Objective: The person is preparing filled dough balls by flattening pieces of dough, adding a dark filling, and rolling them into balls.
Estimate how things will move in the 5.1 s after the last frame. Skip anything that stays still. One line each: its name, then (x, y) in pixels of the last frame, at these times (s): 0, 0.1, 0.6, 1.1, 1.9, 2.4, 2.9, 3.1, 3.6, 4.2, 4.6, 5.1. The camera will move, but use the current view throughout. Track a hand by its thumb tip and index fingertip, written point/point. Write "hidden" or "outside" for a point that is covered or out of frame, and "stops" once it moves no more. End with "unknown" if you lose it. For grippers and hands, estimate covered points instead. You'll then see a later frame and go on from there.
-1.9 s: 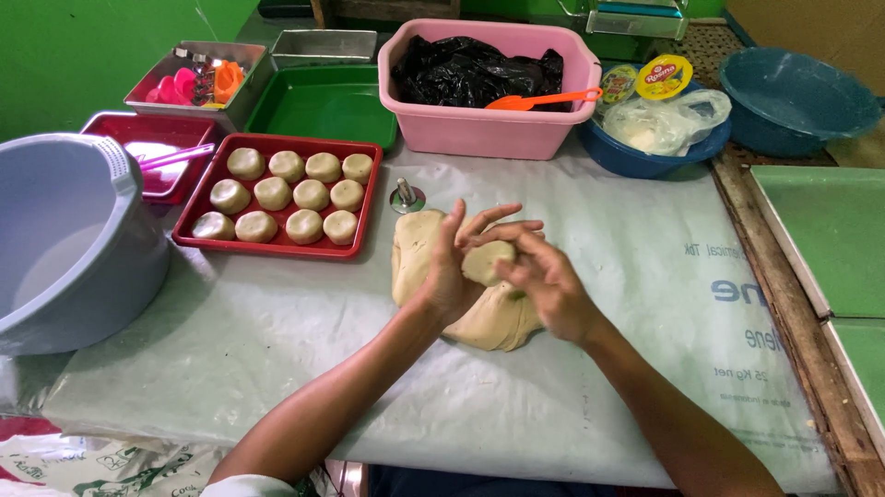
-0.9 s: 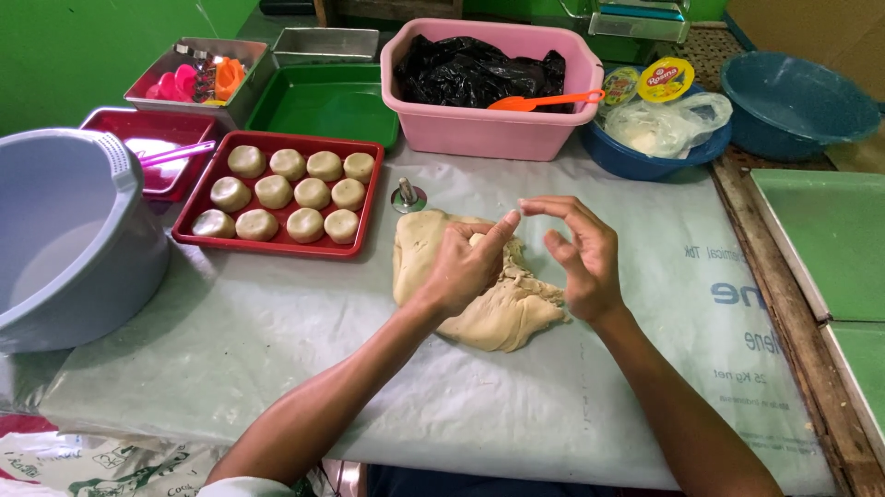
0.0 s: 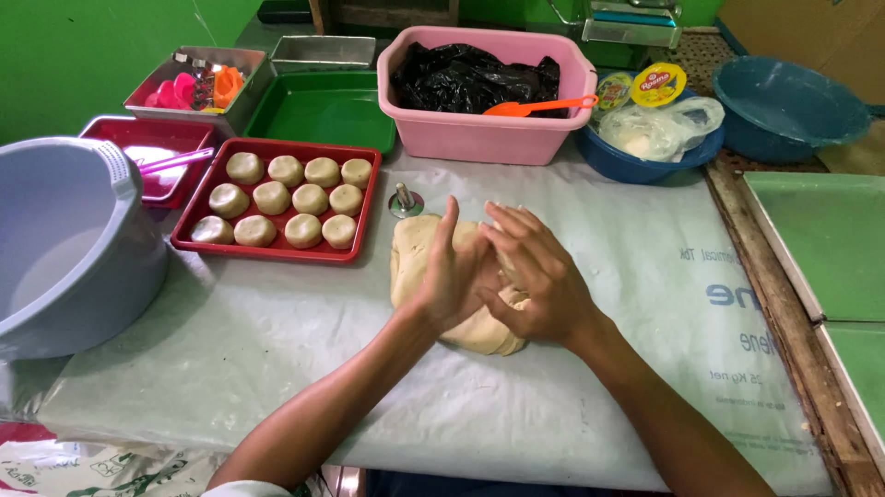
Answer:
small dough ball: (506, 262) (518, 270) (577, 258) (489, 262) (480, 252) (488, 260) (496, 257) (494, 258) (483, 251) (480, 253) (472, 243) (473, 238)
left hand: (448, 201)/(528, 227) (446, 207)/(537, 238) (459, 203)/(516, 217) (461, 206)/(510, 206) (515, 239)/(502, 267) (496, 273)/(495, 275) (527, 263)/(515, 279) (504, 225)/(510, 263) (485, 220)/(497, 246) (471, 234)/(499, 250) (457, 215)/(484, 241) (468, 208)/(486, 242)
right hand: (476, 281)/(483, 224) (476, 275)/(484, 228) (538, 222)/(551, 268) (488, 278)/(475, 231) (501, 266)/(500, 213) (493, 267)/(489, 256) (524, 238)/(519, 228) (534, 225)/(532, 214) (497, 289)/(498, 279) (493, 276)/(498, 272) (499, 261)/(503, 261) (489, 273)/(497, 270)

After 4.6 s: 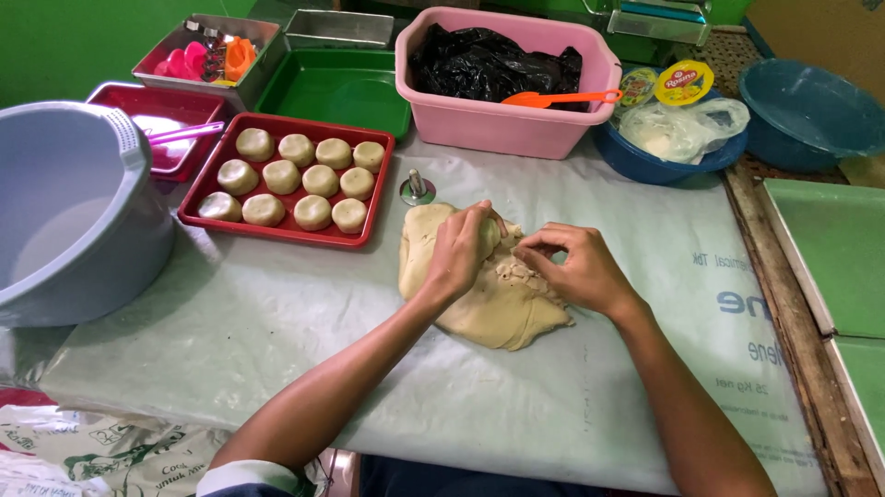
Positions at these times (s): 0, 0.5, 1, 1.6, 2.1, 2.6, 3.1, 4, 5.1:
small dough ball: (488, 236) (490, 230) (494, 226) (486, 220) (485, 211) (490, 220) (479, 214) hidden hidden
red tray of dough balls: (289, 178) (289, 178) (289, 178) (289, 178) (289, 178) (289, 178) (289, 178) (286, 179) (272, 215)
left hand: (475, 206)/(500, 234) (487, 199)/(502, 236) (499, 201)/(504, 235) (507, 205)/(499, 230) (513, 198)/(504, 210) (521, 202)/(514, 213) (506, 199)/(502, 231) (318, 251)/(309, 235) (306, 301)/(294, 290)
right hand: (515, 256)/(519, 256) (504, 267)/(511, 265) (506, 265)/(509, 253) (520, 240)/(512, 237) (511, 251)/(508, 238) (515, 243)/(511, 249) (522, 248)/(516, 240) (412, 180)/(410, 167) (380, 125)/(377, 114)

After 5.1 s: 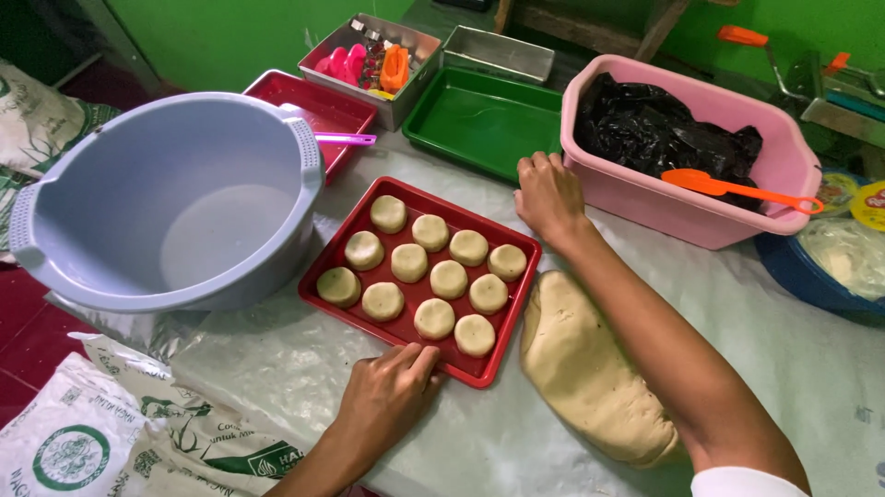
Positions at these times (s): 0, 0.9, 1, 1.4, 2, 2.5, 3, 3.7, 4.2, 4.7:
small dough ball: hidden hidden hidden hidden hidden hidden hidden hidden (479, 406) (561, 388)
red tray of dough balls: (420, 279) (428, 259) (431, 244) (431, 237) (473, 155) (474, 139) (476, 129) (481, 141) stops
green plastic tray: (487, 124) (474, 131) (471, 118) (485, 175) (474, 256) (494, 241) (492, 244) (435, 250) (436, 234) (432, 238)
left hand: (432, 375)/(427, 364) (438, 341)/(446, 334) (444, 319)/(448, 323) (460, 283)/(462, 286) (480, 267)/(472, 271) (466, 300)/(457, 301) (493, 255)/(479, 256) (482, 392)/(466, 380) (514, 417)/(484, 417) (526, 282)/(503, 250)
right hand: (529, 187)/(528, 174) (528, 207)/(528, 196) (532, 211)/(539, 199) (575, 292)/(581, 284) (590, 368)/(581, 357) (596, 341)/(591, 331) (589, 338)/(584, 330) (506, 317)/(517, 323) (479, 319)/(489, 311) (630, 350)/(632, 335)

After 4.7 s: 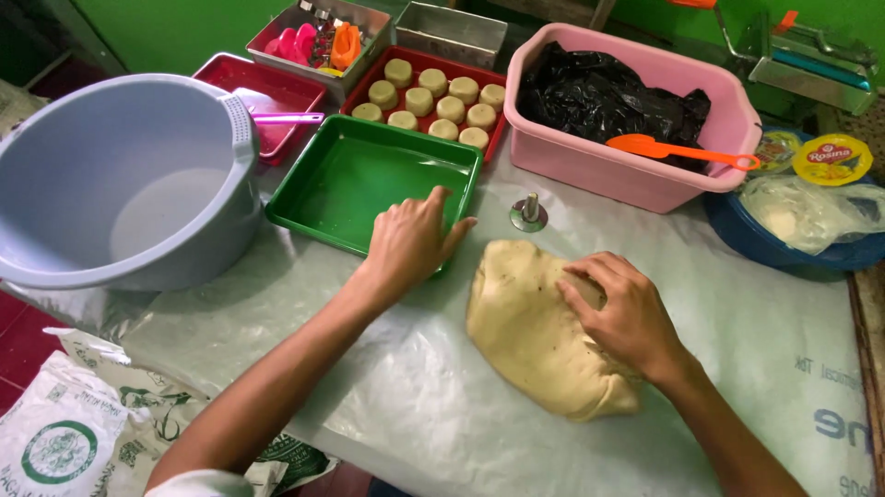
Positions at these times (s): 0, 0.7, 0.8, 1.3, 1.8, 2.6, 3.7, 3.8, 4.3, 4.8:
small dough ball: (486, 314) (593, 286) (598, 284) (594, 296) (585, 294) hidden hidden hidden hidden (599, 307)
left hand: (465, 228)/(445, 201) (632, 289)/(619, 290) (634, 291)/(637, 278) (632, 304)/(630, 293) (625, 293)/(630, 284) (609, 301)/(628, 290) (606, 311)/(619, 283) (607, 308)/(619, 281) (627, 303)/(628, 280) (622, 316)/(628, 294)
right hand: (561, 286)/(564, 273) (585, 310)/(589, 292) (590, 312)/(589, 296) (602, 308)/(605, 320) (612, 305)/(606, 308) (620, 310)/(615, 306) (644, 263)/(645, 251) (645, 249)/(652, 236) (626, 234)/(633, 229) (634, 248)/(637, 229)

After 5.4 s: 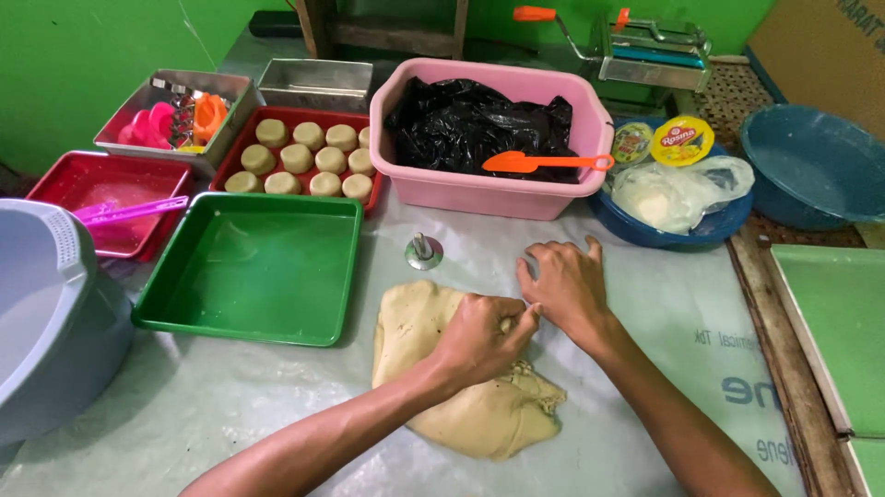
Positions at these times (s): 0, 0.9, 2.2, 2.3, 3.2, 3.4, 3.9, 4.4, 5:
small dough ball: (507, 326) (465, 322) (474, 324) (476, 322) (479, 340) (484, 337) (492, 344) (488, 347) (478, 339)
left hand: (533, 317)/(512, 347) (457, 264)/(486, 306) (504, 324)/(511, 292) (513, 317)/(519, 300) (492, 309)/(489, 356) (489, 315)/(493, 342) (497, 311)/(508, 355) (506, 320)/(510, 349) (479, 291)/(500, 341)
right hand: (523, 266)/(530, 259) (491, 339)/(477, 290) (464, 348)/(486, 275) (488, 327)/(499, 267) (512, 313)/(493, 317) (515, 310)/(495, 316) (518, 309)/(496, 315) (525, 306)/(499, 312) (507, 343)/(491, 302)

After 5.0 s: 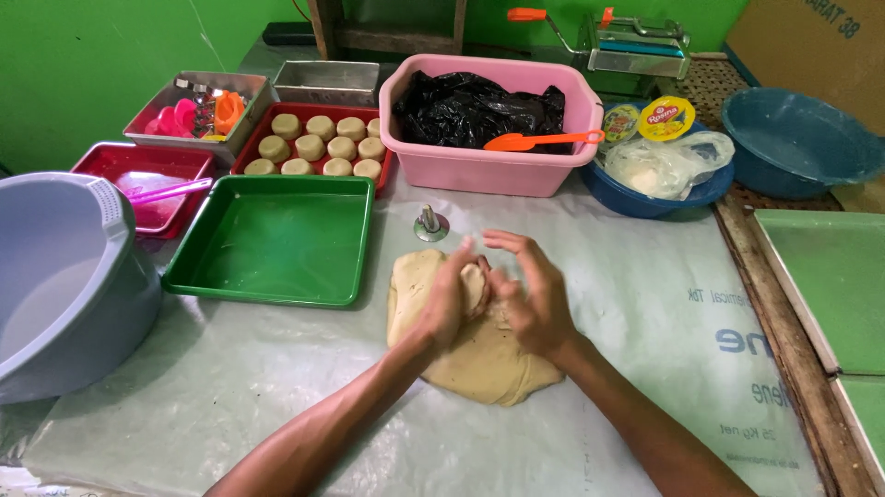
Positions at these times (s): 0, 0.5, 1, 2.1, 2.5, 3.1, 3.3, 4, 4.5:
small dough ball: (472, 286) (545, 291) (434, 272) (467, 304) (533, 312) (546, 330) (487, 315) (463, 303) (473, 312)
left hand: (471, 241)/(492, 289) (435, 239)/(509, 254) (412, 242)/(479, 221) (427, 277)/(433, 188) (537, 362)/(524, 238) (555, 395)/(539, 248) (479, 314)/(452, 193) (440, 260)/(433, 189) (473, 295)/(454, 211)
right hand: (496, 273)/(482, 247) (504, 255)/(507, 289) (421, 355)/(429, 291) (493, 309)/(473, 253) (563, 278)/(532, 222) (575, 300)/(540, 238) (522, 327)/(480, 271) (481, 332)/(477, 267) (492, 322)/(470, 280)

